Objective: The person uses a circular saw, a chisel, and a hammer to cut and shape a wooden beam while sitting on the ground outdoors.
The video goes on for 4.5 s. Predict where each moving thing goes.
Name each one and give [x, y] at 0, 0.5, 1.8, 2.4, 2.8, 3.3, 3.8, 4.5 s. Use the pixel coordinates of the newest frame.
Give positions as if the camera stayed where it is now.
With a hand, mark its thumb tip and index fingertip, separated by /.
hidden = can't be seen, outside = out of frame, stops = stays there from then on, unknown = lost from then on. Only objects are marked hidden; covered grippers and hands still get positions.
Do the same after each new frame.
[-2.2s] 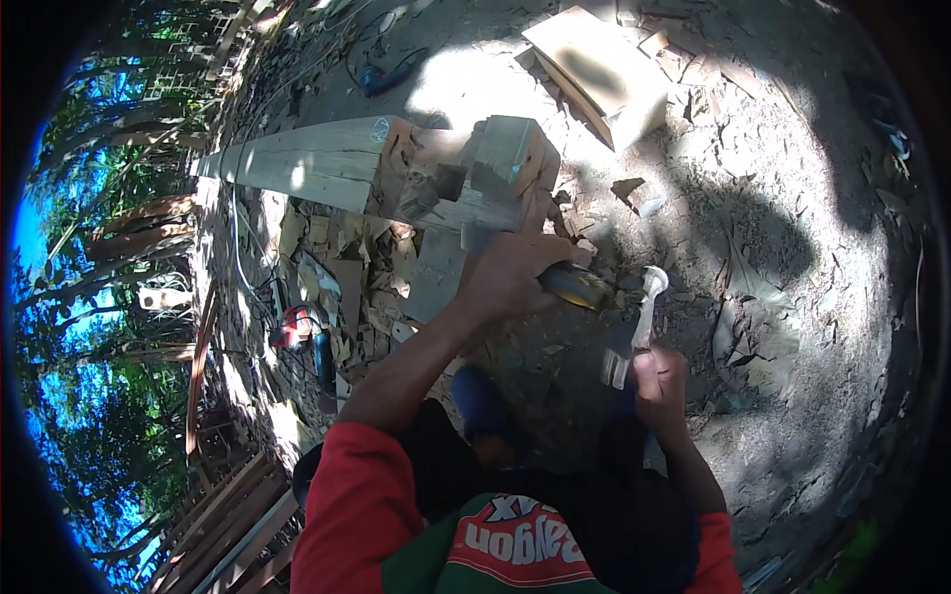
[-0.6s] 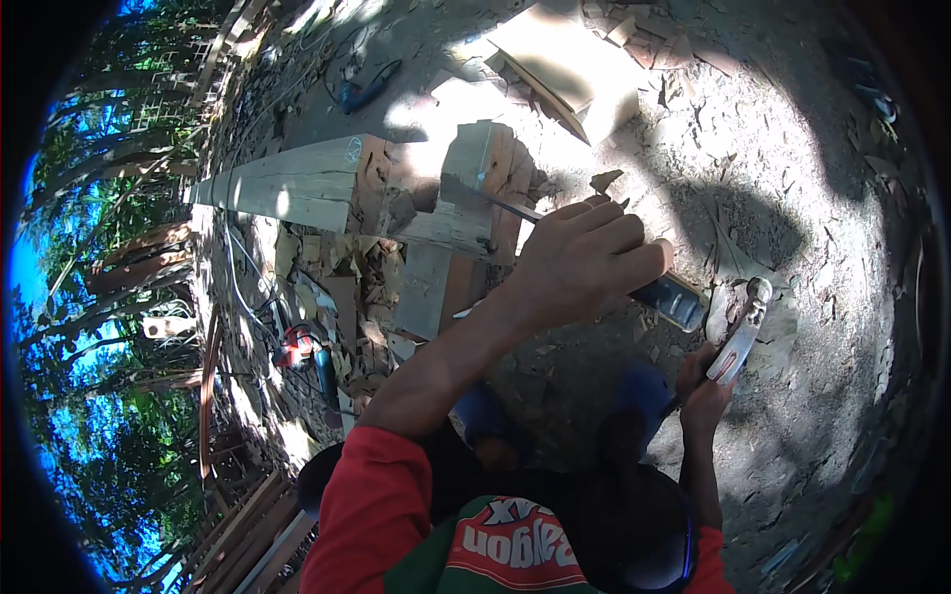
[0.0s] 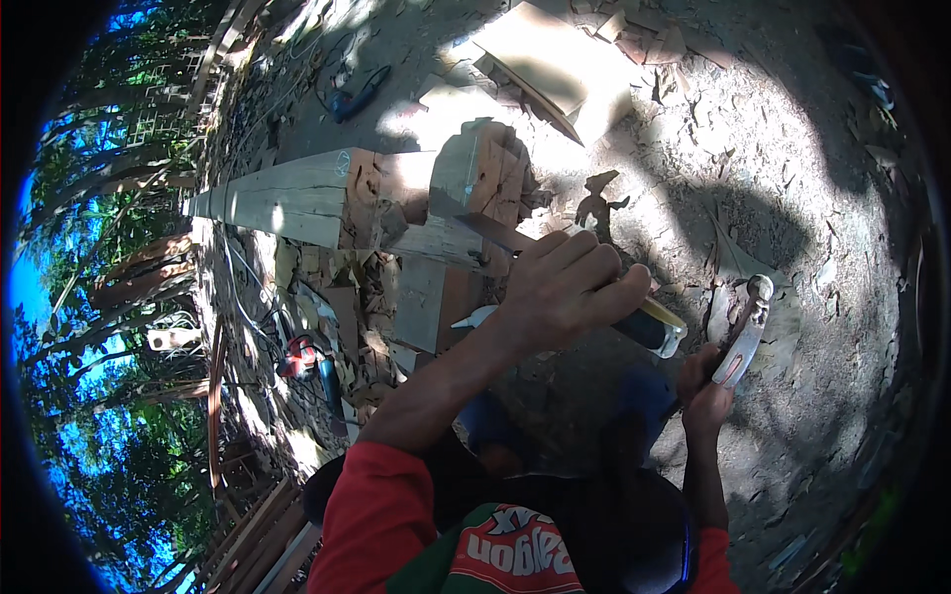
chisel with black and yellow handle: [580, 279] [590, 250] [508, 237] [580, 272] [581, 270] [584, 258] [592, 245] [551, 247]
claw hammer: [719, 356] [705, 337] [702, 313] [732, 358] [735, 357] [780, 378] [775, 373] [730, 332]
left hand: [629, 289]/[634, 275] [635, 259]/[650, 237] [571, 250]/[576, 226] [631, 284]/[644, 270] [637, 279]/[640, 267] [640, 266]/[654, 251] [646, 249]/[665, 234] [606, 262]/[618, 240]
right hand: [725, 356]/[695, 365] [735, 339]/[678, 350] [723, 310]/[677, 350] [778, 343]/[725, 365] [781, 344]/[726, 367] [829, 388]/[775, 383] [817, 372]/[762, 376] [761, 323]/[701, 351]

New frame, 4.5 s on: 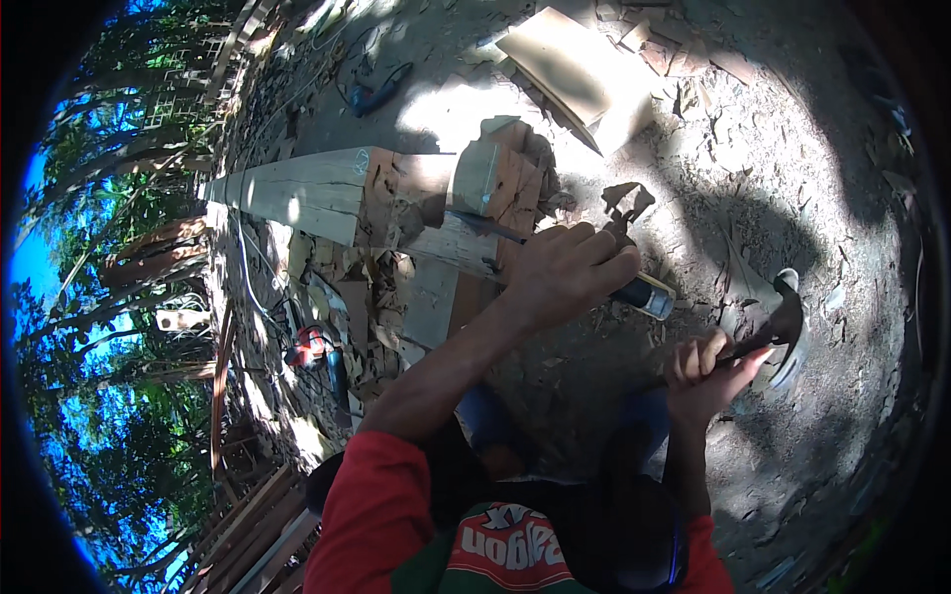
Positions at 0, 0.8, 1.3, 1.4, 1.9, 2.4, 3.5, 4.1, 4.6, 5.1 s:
chisel with black and yellow handle: [565, 260] [586, 345] [570, 292] [570, 294] [575, 267] [582, 248] [583, 301] [594, 296] [593, 293] [586, 286]
claw hammer: [736, 353] [758, 387] [760, 398] [764, 410] [753, 399] [684, 332] [739, 385] [743, 384] stops
left hand: [618, 277]/[631, 257] [621, 368]/[629, 370] [620, 301]/[621, 292] [619, 301]/[620, 294] [626, 272]/[635, 253] [626, 265]/[631, 243] [625, 310]/[626, 305] [633, 304]/[639, 297] [639, 301]/[639, 290] [627, 289]/[636, 276]
right hand: [766, 347]/[705, 370] [819, 391]/[761, 393] [816, 407]/[755, 410] [814, 432]/[752, 426] [794, 417]/[732, 408] [729, 352]/[675, 365] [790, 377]/[735, 393] [793, 385]/[737, 397] [813, 396]/[743, 408] [808, 404]/[738, 408]

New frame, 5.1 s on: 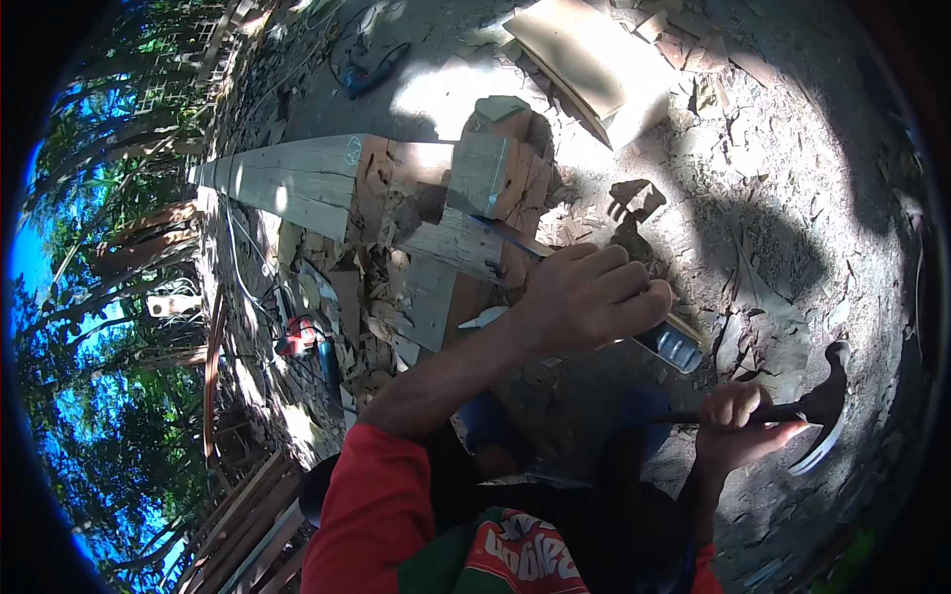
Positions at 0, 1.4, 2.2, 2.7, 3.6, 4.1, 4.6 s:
chisel with black and yellow handle: [591, 290] [560, 260] [575, 366] stops
claw hammer: [758, 414] [726, 374] [715, 300] [698, 309] [701, 320] stops
small wooden block with a hole: hidden hidden hidden hidden [385, 322] [472, 252] [356, 288]
left hand: [641, 305]/[652, 293] [626, 271]/[618, 257] [536, 281]/[518, 266] [353, 319]/[356, 322] [381, 345]/[373, 314] [497, 273]/[452, 240] [366, 294]/[334, 286]
right hand: [808, 427]/[740, 426] [758, 365]/[691, 380] [711, 310]/[719, 300] [667, 328]/[670, 323] [533, 358]/[536, 349] [574, 352]/[575, 346] [537, 313]/[524, 282]

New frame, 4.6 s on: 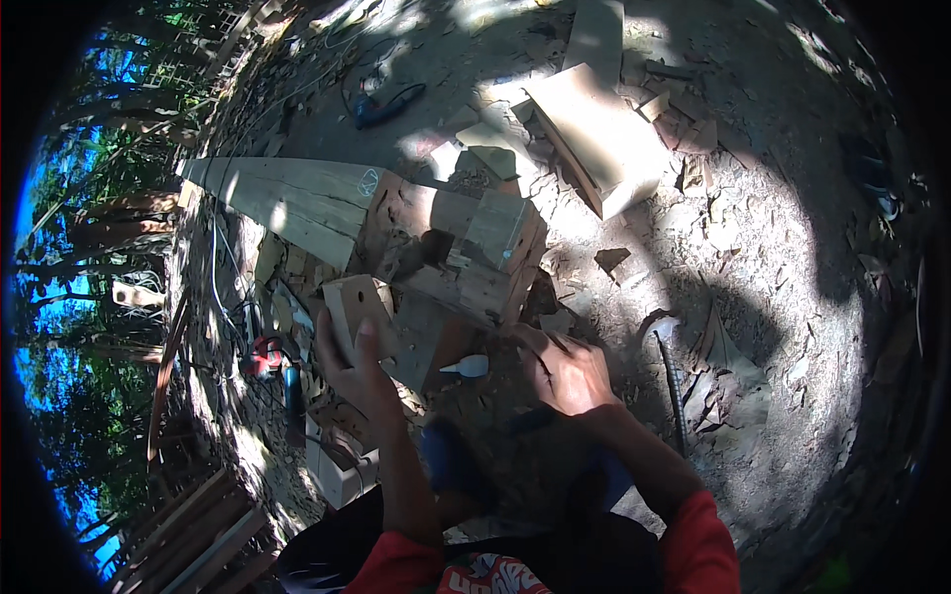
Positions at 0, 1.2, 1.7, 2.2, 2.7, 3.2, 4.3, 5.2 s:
small wooden block with a hole: [358, 316] [465, 301] [468, 311] [469, 304] [470, 301] [463, 301] [457, 301] [477, 297]
left hand: [371, 323]/[334, 310] [482, 323]/[439, 283] [488, 331]/[446, 291] [477, 331]/[435, 275] [489, 312]/[458, 271] [478, 306]/[454, 270] [476, 304]/[454, 270] [482, 269]/[479, 263]
right hand: [530, 361]/[521, 332] [575, 365]/[570, 345] [540, 339]/[541, 310] [509, 351]/[509, 302] [500, 357]/[510, 302] [508, 354]/[513, 307] [516, 346]/[519, 296] [479, 299]/[499, 308]

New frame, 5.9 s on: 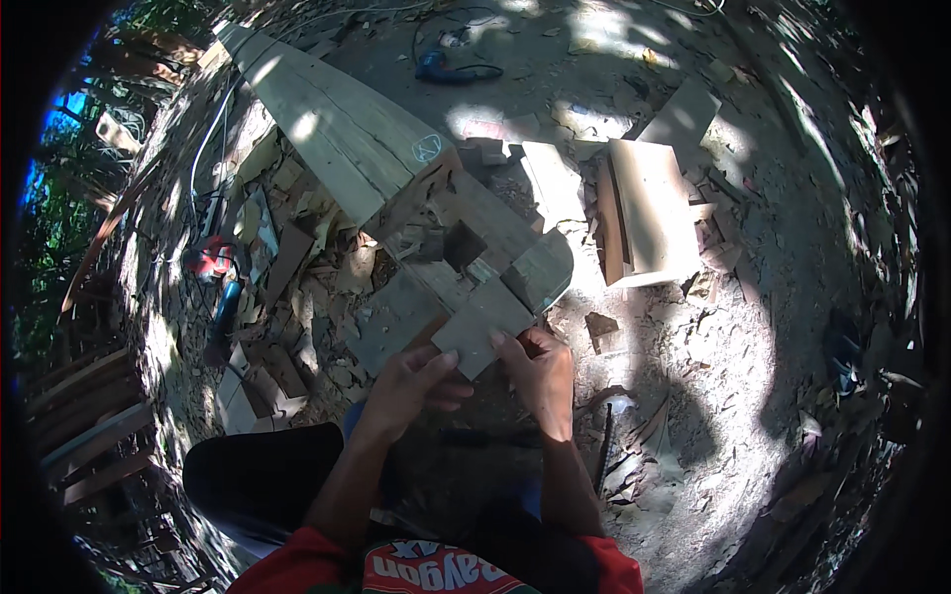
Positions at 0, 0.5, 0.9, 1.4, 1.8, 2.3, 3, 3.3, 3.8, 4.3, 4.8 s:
small wooden block with a hole: [483, 327] [484, 326] [450, 300] [419, 293] [394, 304] [443, 321] [372, 312] [291, 306] [365, 318] [481, 319] [466, 439]
left hand: [451, 352]/[461, 359] [441, 362]/[448, 360] [474, 375]/[479, 355] [499, 381]/[502, 357] [488, 387]/[486, 356] [494, 333]/[489, 285] [431, 257]/[411, 258] [415, 240]/[362, 228] [436, 255]/[415, 248] [485, 258]/[474, 266] [474, 344]/[473, 342]
right hand: [497, 333]/[504, 346] [548, 340]/[571, 316] [516, 232]/[522, 184] [468, 250]/[508, 201] [454, 258]/[493, 216] [621, 295]/[645, 281] [598, 427]/[603, 423] [599, 429]/[605, 423] [598, 425]/[603, 422] [528, 399]/[537, 388] [482, 416]/[504, 383]

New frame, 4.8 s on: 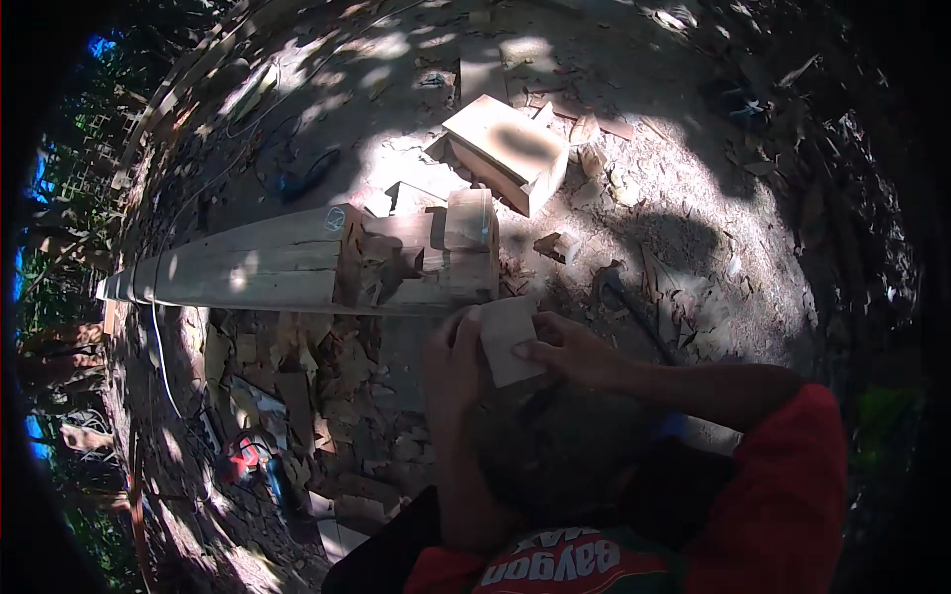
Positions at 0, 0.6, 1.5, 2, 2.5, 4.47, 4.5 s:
chisel with black and yellow handle: [560, 386] [558, 384] [584, 272] [582, 270] [578, 278] [560, 273] [563, 271]
claw hammer: [636, 312] [636, 312] [669, 301] [688, 294] [709, 322] [697, 332] [713, 330]
small wooden block with a hole: [510, 340] [625, 342] [640, 333] stops
left hand: [469, 306]/[471, 315] [588, 371]/[570, 355] [642, 308]/[610, 271] [645, 303]/[601, 269] [636, 310]/[598, 278] [617, 297]/[582, 274] [617, 296]/[586, 272]
right hand: [519, 348]/[517, 324] [633, 351]/[639, 341] [622, 307]/[630, 305] [681, 274]/[675, 276] [722, 305]/[699, 319] [711, 307]/[688, 332] [731, 311]/[705, 330]

